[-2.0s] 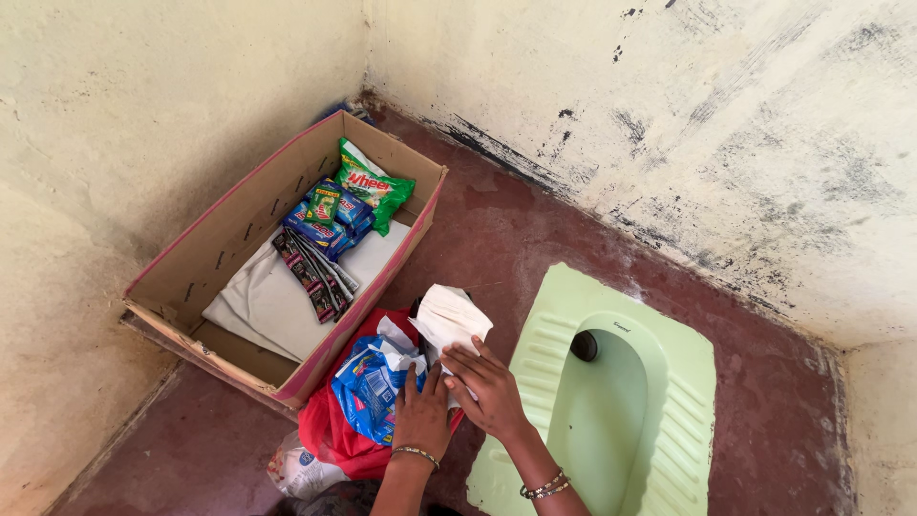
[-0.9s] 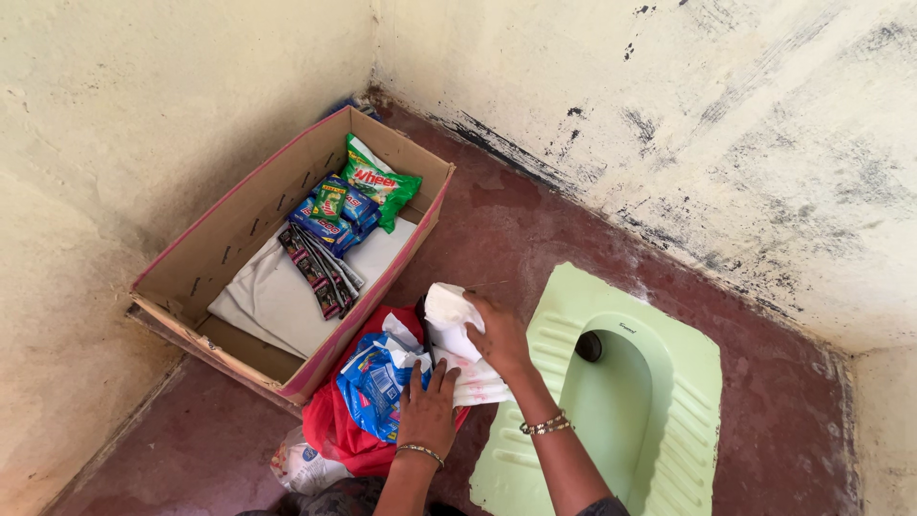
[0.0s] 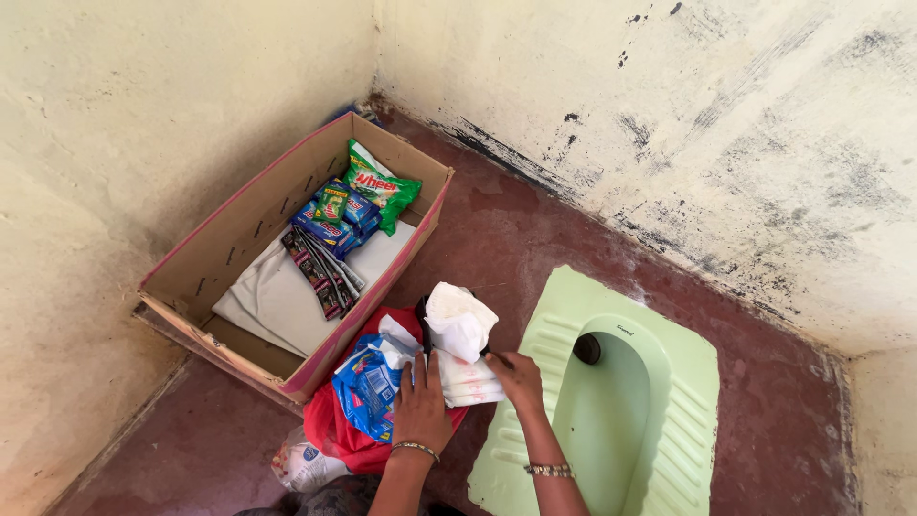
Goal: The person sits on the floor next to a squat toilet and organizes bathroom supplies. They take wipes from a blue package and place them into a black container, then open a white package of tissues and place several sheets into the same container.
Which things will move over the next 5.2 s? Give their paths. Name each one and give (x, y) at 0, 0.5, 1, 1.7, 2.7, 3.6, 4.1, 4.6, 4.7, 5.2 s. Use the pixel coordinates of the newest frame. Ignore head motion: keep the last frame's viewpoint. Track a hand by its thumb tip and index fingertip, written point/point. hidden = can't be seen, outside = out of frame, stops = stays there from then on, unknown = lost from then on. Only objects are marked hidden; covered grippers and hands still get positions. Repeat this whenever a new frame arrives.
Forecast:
black container: (450, 350) (464, 356) (426, 303) (223, 269) (386, 232) (440, 263) (434, 284) stops
bunch of white wipes: (463, 341) (477, 331) (451, 265) (253, 232) (418, 195) (457, 240) (449, 249) stops
blue plastic wipes package: (374, 381) (374, 381) (374, 381) (374, 381) (374, 381) (374, 381) (374, 381) (373, 380) (377, 381) (362, 409)
left hand: (437, 405)/(431, 352) (438, 412)/(428, 354) (370, 383)/(363, 346) (218, 341)/(163, 310) (222, 341)/(169, 309) (356, 312)/(339, 275) (355, 315)/(338, 277) (322, 338)/(320, 302) (318, 363)/(310, 328) (362, 414)/(332, 359)
right hand: (487, 358)/(493, 361) (500, 348)/(504, 350) (486, 284)/(492, 291) (299, 251)/(313, 254) (458, 224)/(471, 232) (477, 267)/(482, 280) (480, 274)/(488, 271) (380, 386)/(422, 340) (393, 388)/(407, 369) (395, 388)/(391, 369)

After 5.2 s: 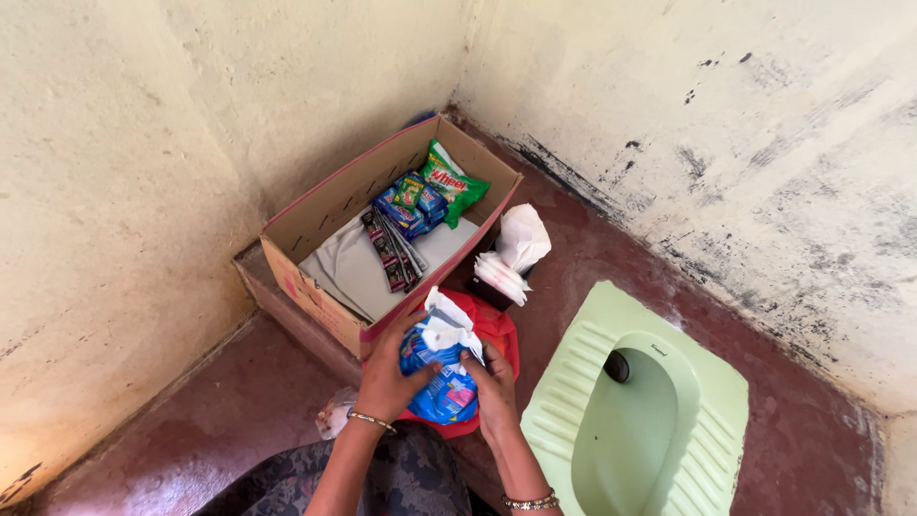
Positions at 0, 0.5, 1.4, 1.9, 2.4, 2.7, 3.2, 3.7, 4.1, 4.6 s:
blue plastic wipes package: (440, 363) (306, 393) (276, 394) stops
white tissue package: (337, 416) (337, 416) (337, 416) (337, 416) (337, 416) (364, 395) (256, 326) (296, 305) (473, 353) (499, 357)
left hand: (438, 368)/(421, 315) (280, 391)/(267, 381) (325, 365)/(291, 333) (321, 343)/(282, 314) (365, 419)/(369, 406) (375, 433)/(371, 410) (294, 365)/(291, 350) (332, 329)/(311, 283) (447, 349)/(437, 288) (420, 331)/(402, 294)
right hand: (464, 354)/(460, 339) (467, 358)/(470, 345) (384, 328)/(382, 296) (384, 325)/(389, 305) (386, 329)/(397, 299) (388, 330)/(400, 299) (373, 334)/(386, 305) (419, 335)/(414, 300) (485, 338)/(488, 315) (533, 347)/(517, 327)

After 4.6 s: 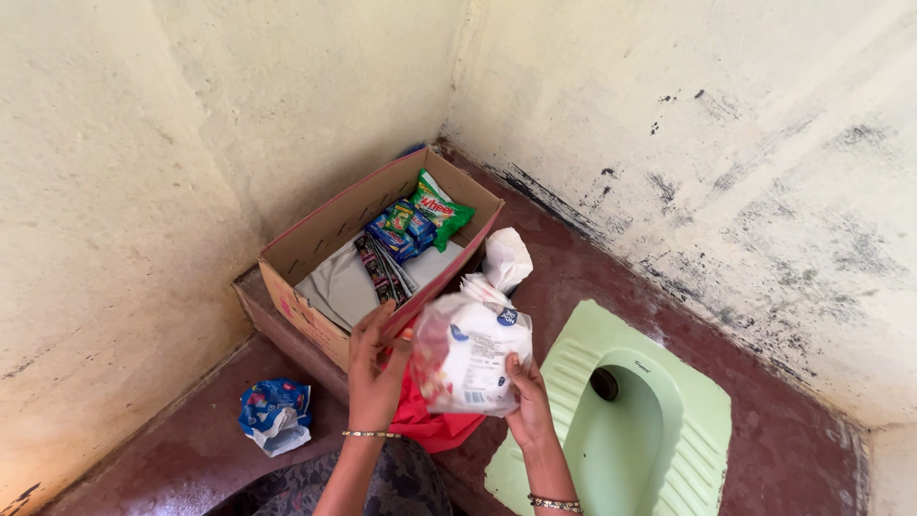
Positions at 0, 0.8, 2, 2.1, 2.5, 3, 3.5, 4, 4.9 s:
white tissue package: (473, 354) (481, 376) (492, 351) (489, 352) (485, 351) (487, 359) (485, 364) (487, 358) (484, 347)
left hand: (409, 343)/(393, 309) (430, 357)/(436, 364) (454, 360)/(453, 359) (447, 358)/(448, 357) (443, 351)/(449, 364) (457, 350)/(460, 357) (448, 352)/(458, 363) (451, 353)/(458, 376) (481, 382)/(468, 362)
right hand: (517, 357)/(502, 341) (523, 361)/(512, 358) (553, 355)/(528, 341) (552, 359)/(533, 345) (514, 366)/(509, 357) (539, 369)/(523, 355) (528, 358)/(519, 356) (545, 334)/(529, 333) (518, 368)/(537, 343)

